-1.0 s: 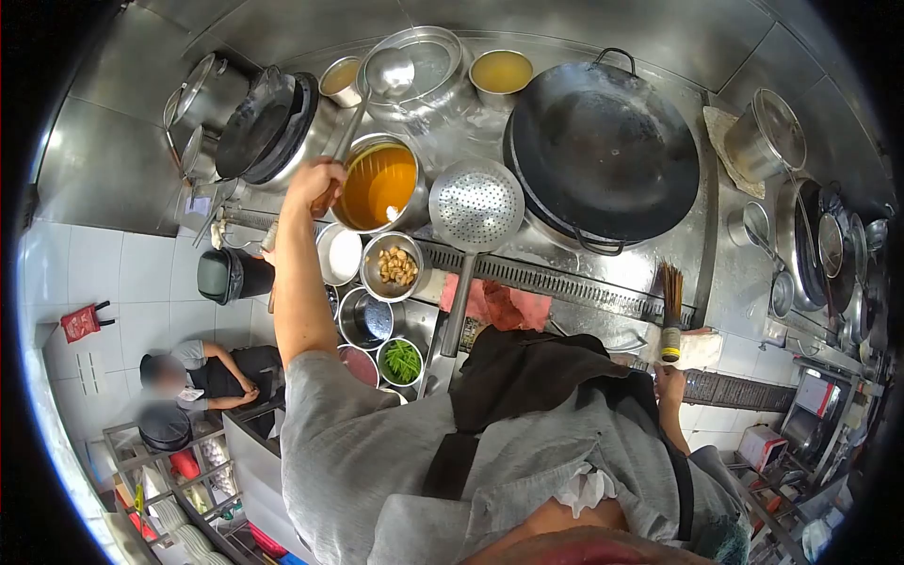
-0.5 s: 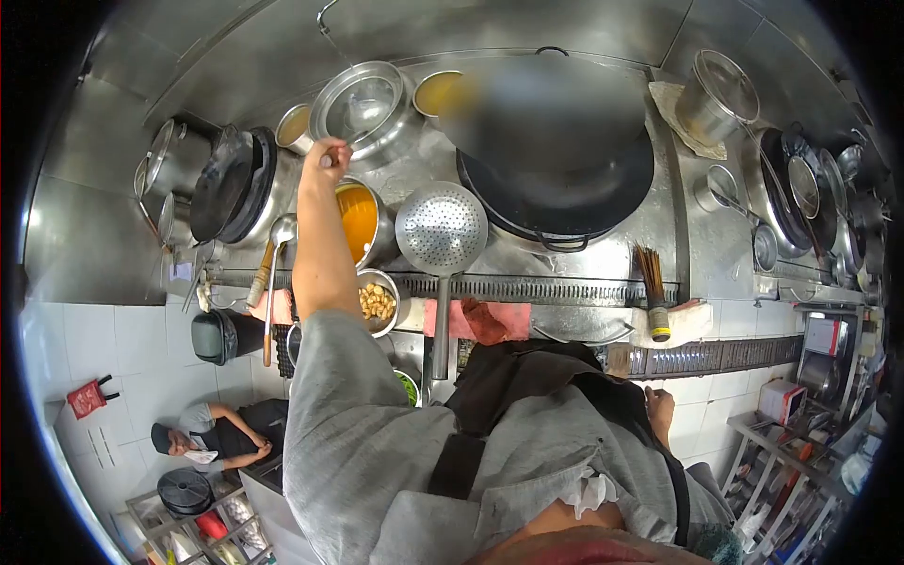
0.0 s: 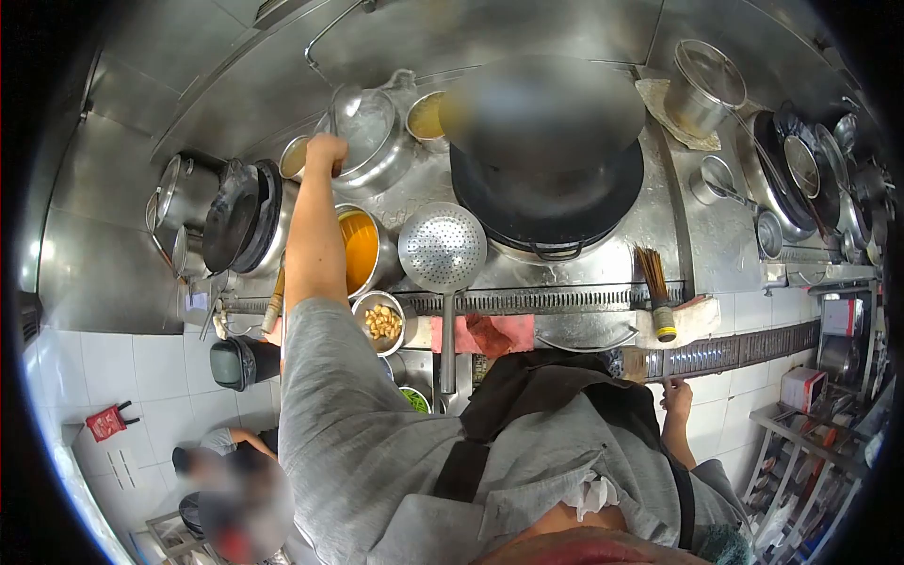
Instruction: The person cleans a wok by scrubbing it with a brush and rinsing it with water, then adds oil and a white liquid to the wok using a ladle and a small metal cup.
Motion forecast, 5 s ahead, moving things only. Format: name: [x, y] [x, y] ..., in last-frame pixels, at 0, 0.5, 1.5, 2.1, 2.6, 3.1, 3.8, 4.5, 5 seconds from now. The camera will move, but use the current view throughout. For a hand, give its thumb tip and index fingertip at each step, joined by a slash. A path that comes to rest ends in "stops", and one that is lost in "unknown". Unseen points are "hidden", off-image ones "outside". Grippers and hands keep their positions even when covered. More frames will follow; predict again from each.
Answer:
long steel ladle with wooden grip: [336, 121] [346, 160] [377, 181] [349, 147] [334, 162] [425, 188] [437, 112] [367, 144] [432, 40]
left hand: [337, 156]/[338, 161] [327, 164]/[324, 170] [355, 266]/[357, 250] [345, 160]/[340, 161] [309, 181]/[321, 180] [356, 228]/[392, 228] [418, 182]/[413, 173] [345, 140]/[341, 142] [406, 52]/[404, 56]
right hand: [665, 379]/[667, 386] [658, 402]/[660, 408] [656, 382]/[660, 388] [657, 410]/[659, 416] [660, 382]/[663, 387] [662, 381]/[665, 387] [679, 418]/[676, 426] [677, 384]/[683, 382] [676, 314]/[688, 293]

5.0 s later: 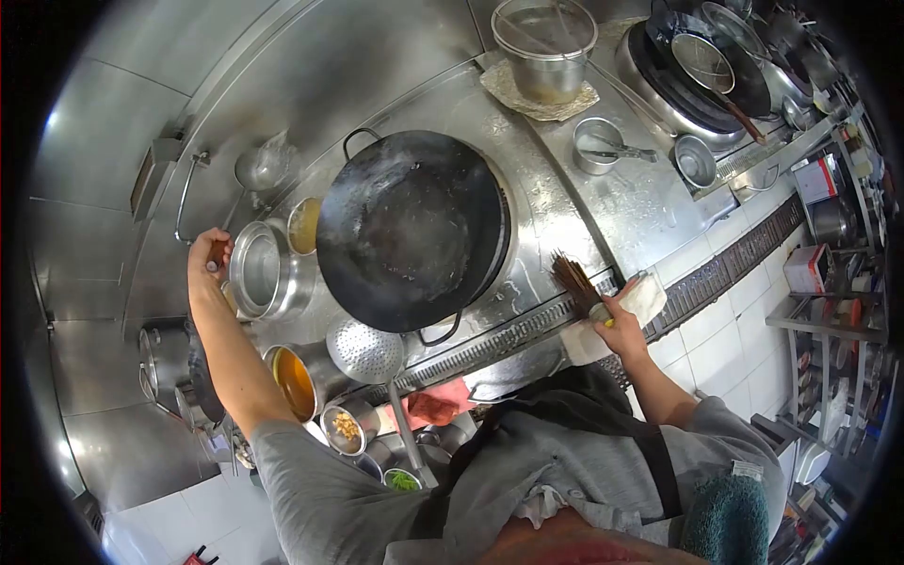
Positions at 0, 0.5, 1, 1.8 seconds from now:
long steel ladle with wooden grip: [236, 206] [243, 293] [247, 325] [359, 198]
bamboo wok brush with yellow end: [582, 291] [566, 194] [550, 209] [542, 212]
left hand: [223, 234]/[223, 239] [248, 352]/[250, 353] [265, 407]/[262, 398] [352, 277]/[340, 253]
right hand: [597, 327]/[607, 295] [584, 219]/[589, 195] [563, 206]/[559, 189] [566, 234]/[560, 218]

